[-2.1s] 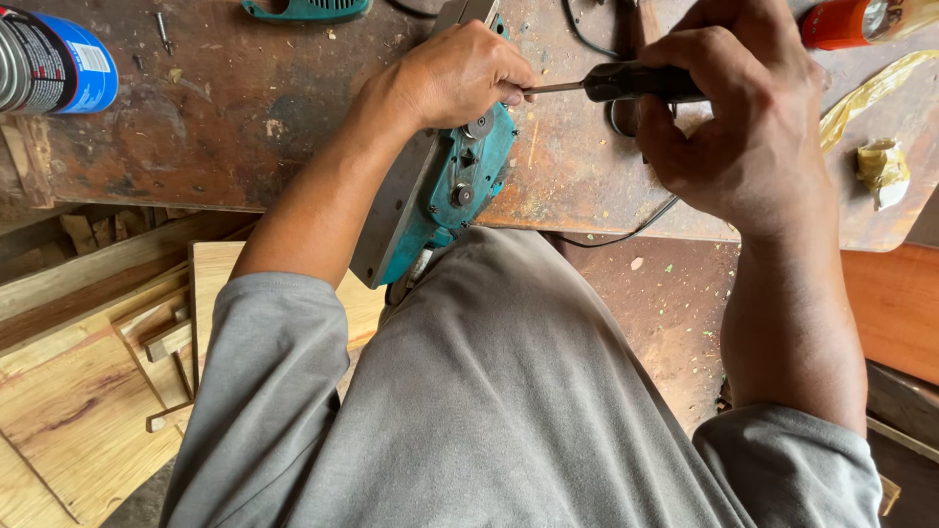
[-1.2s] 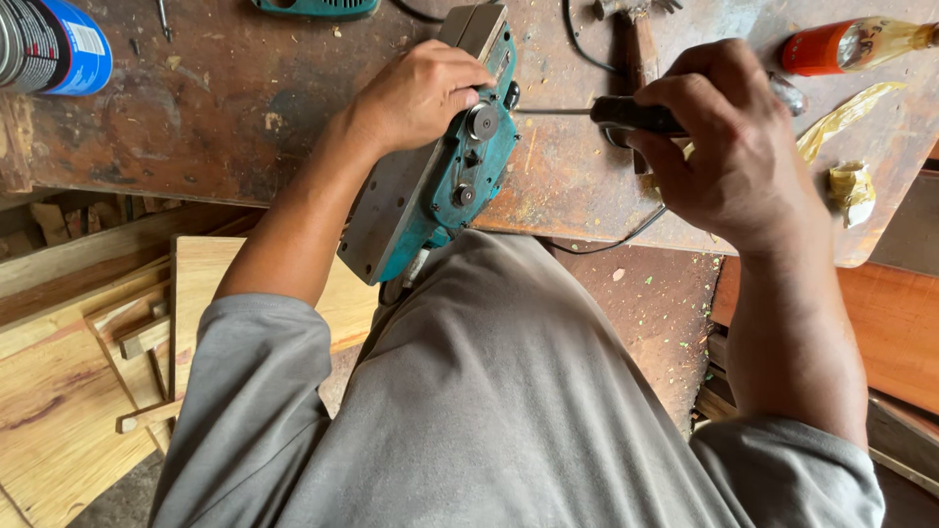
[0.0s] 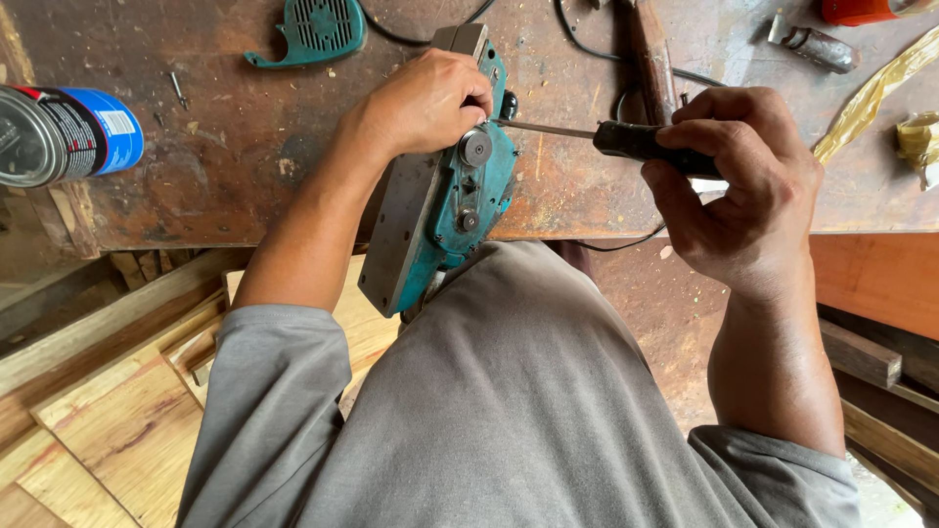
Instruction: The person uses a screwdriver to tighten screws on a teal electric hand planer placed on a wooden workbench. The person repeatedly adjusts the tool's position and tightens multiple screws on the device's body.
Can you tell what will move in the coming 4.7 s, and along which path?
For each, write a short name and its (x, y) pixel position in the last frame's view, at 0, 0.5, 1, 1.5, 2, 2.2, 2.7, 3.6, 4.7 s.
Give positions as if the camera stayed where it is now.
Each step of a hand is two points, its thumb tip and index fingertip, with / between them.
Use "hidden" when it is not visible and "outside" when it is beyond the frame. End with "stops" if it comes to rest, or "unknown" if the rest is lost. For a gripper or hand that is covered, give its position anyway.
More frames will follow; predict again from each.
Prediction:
black-handled screwdriver: (622, 139) (604, 134) (588, 142) (592, 138) (588, 146) (578, 134) (580, 130) (572, 121) (603, 155)
left hand: (473, 111)/(479, 111) (475, 108)/(482, 112) (475, 105)/(480, 114) (474, 107)/(482, 113) (477, 108)/(484, 114) (475, 106)/(483, 115) (475, 108)/(485, 117) (490, 96)/(500, 96) (467, 110)/(472, 101)
right hand: (651, 155)/(670, 137) (640, 152)/(645, 139) (622, 157)/(626, 148) (633, 156)/(634, 145) (606, 165)/(622, 112) (591, 155)/(600, 51) (596, 140)/(631, 73) (578, 136)/(601, 45) (640, 162)/(654, 147)

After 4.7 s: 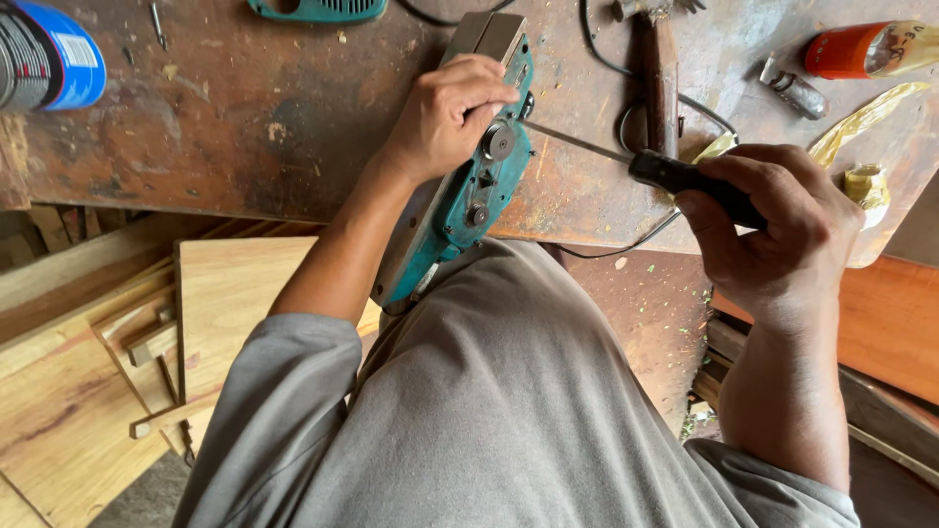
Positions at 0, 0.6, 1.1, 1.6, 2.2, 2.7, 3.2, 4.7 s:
black-handled screwdriver: (657, 172) (653, 175) (659, 164) (660, 153) (658, 153) (647, 162) (651, 136) (649, 152)
left hand: (501, 96)/(509, 88) (511, 188)/(483, 102) (506, 185)/(483, 99) (505, 182)/(491, 86) (501, 177)/(514, 104) stops
right hand: (694, 185)/(714, 172) (689, 181)/(710, 179) (688, 176)/(766, 93) (705, 163)/(711, 152) (706, 175)/(708, 156) (675, 181)/(687, 164) (677, 151)/(749, 41) (671, 166)/(746, 77)

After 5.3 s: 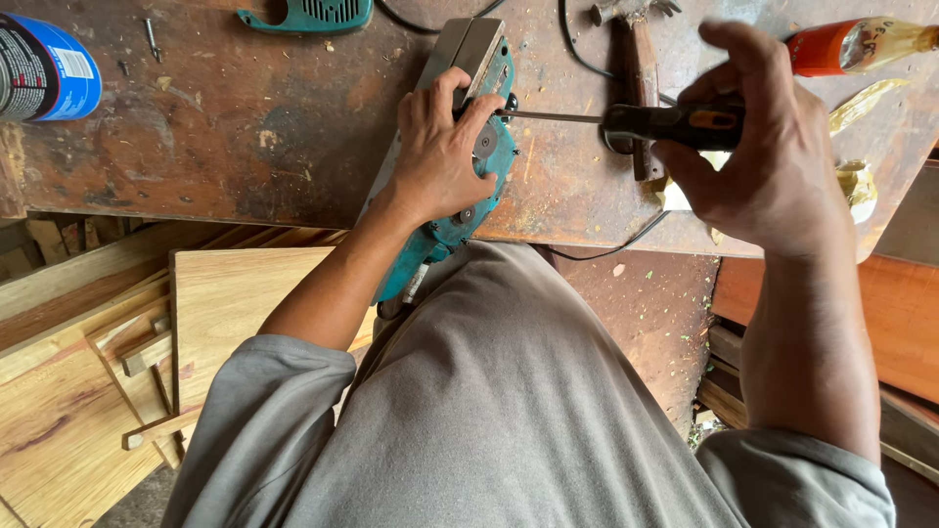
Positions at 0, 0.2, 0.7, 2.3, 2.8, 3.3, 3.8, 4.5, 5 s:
teal electric hand planer: (442, 163) (440, 162) (438, 162) (436, 207) (349, 133) (353, 150) stops
black-handled screwdriver: (632, 123) (633, 132) (652, 139) hidden (520, 68) (530, 105) (517, 114) (515, 107) (501, 81)
left hand: (481, 172)/(494, 101) (482, 171)/(493, 100) (477, 171)/(488, 95) (466, 189)/(467, 105) (389, 144)/(351, 23) (408, 162)/(386, 46) (405, 159)/(393, 57) (408, 158)/(371, 41) (410, 158)/(374, 47)
right hand: (659, 131)/(712, 48) (649, 137)/(716, 50) (641, 158)/(713, 61) (486, 126)/(491, 91) (514, 88)/outside (531, 133)/(570, 33) (527, 139)/(560, 107) (533, 135)/(577, 39) (533, 81)/outside

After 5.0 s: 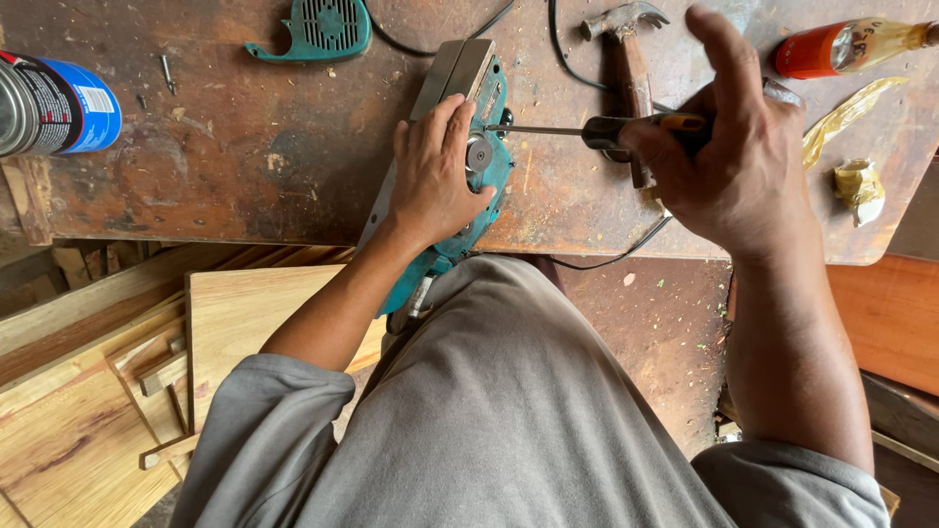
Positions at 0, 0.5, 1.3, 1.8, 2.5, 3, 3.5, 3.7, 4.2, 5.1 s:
black-handled screwdriver: (609, 133) (607, 147) (607, 155) (595, 159) (605, 142) (592, 150) (595, 154) (597, 157) (606, 153) (605, 165)
right hand: (633, 132)/(700, 29) (633, 144)/(659, 119) (646, 150)/(662, 158) (605, 174)/(649, 114) (622, 150)/(682, 60) (608, 175)/(623, 136) (615, 176)/(627, 145) (616, 180)/(631, 149) (623, 168)/(662, 109) (620, 178)/(647, 157)

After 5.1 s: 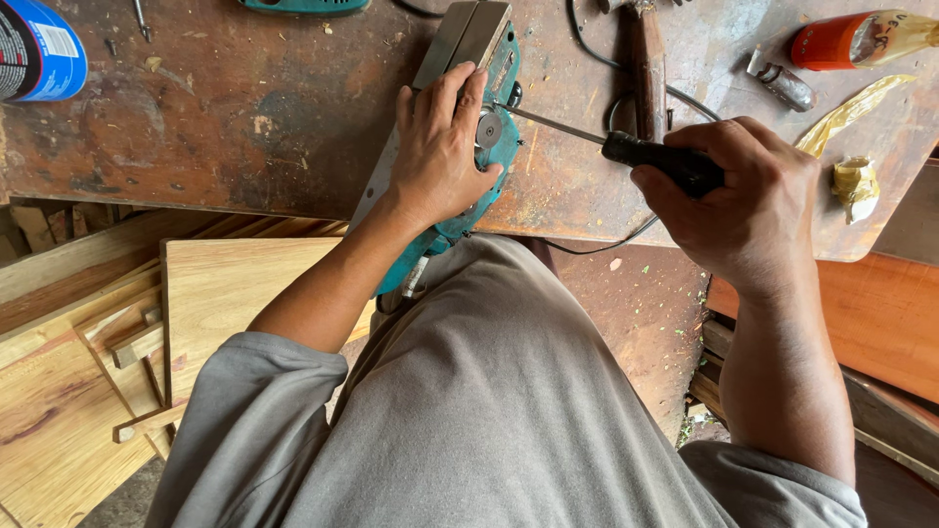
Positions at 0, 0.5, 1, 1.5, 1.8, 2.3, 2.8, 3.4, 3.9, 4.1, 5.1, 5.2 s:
black-handled screwdriver: (629, 151) (631, 149) (617, 158) (633, 129) (616, 148) (618, 159) (614, 161) (620, 158) (625, 161) (638, 143) (644, 132) (644, 133)
right hand: (645, 167)/(677, 145) (646, 163)/(675, 145) (630, 178)/(661, 143) (658, 133)/(721, 56) (630, 173)/(651, 140) (630, 182)/(649, 154) (626, 187)/(646, 160) (631, 185)/(644, 157) (649, 190)/(660, 166) (654, 165)/(670, 140) (666, 158)/(719, 91) (667, 158)/(722, 77)

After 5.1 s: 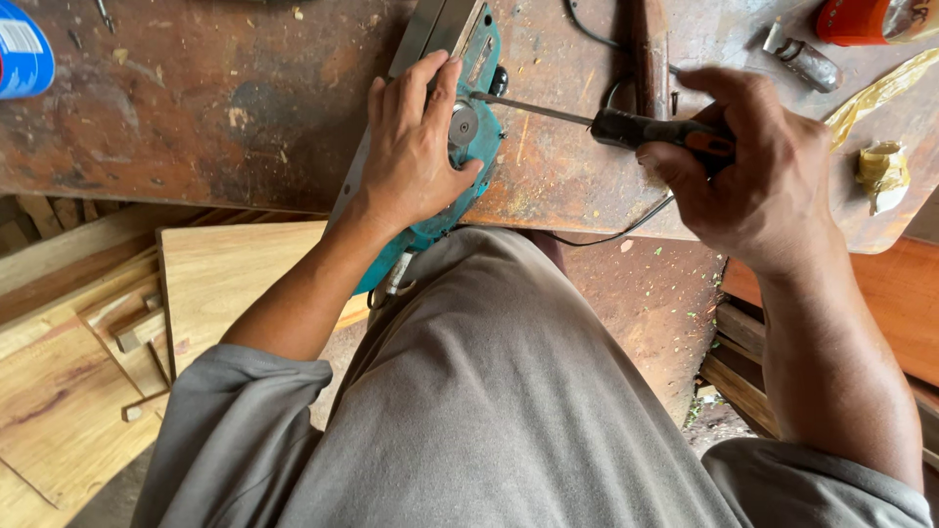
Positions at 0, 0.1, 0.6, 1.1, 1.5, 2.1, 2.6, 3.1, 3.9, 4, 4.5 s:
teal electric hand planer: (418, 144) (418, 145) (418, 146) (415, 149) (419, 145) (399, 150) (396, 156) (393, 155) (400, 152) (399, 150) (394, 155)
black-handled screwdriver: (621, 131) (620, 132) (618, 134) (611, 137) (605, 118) (589, 118) (584, 142) (585, 146) (591, 140) (593, 146) (585, 150)
left hand: (476, 164)/(449, 58) (475, 164)/(448, 58) (477, 165)/(452, 60) (475, 164)/(448, 59) (476, 164)/(450, 62) (468, 165)/(441, 62) (466, 170)/(438, 68) (467, 176)/(443, 74) (460, 199)/(435, 93) stops
right hand: (645, 159)/(701, 87) (646, 159)/(704, 71) (659, 141)/(730, 33) (632, 165)/(641, 135) (624, 140)/(617, 128) (604, 119)/(596, 85) (589, 151)/(592, 122) (607, 149)/(598, 126) (620, 165)/(580, 144) (618, 169)/(583, 145) (593, 167)/(574, 133)

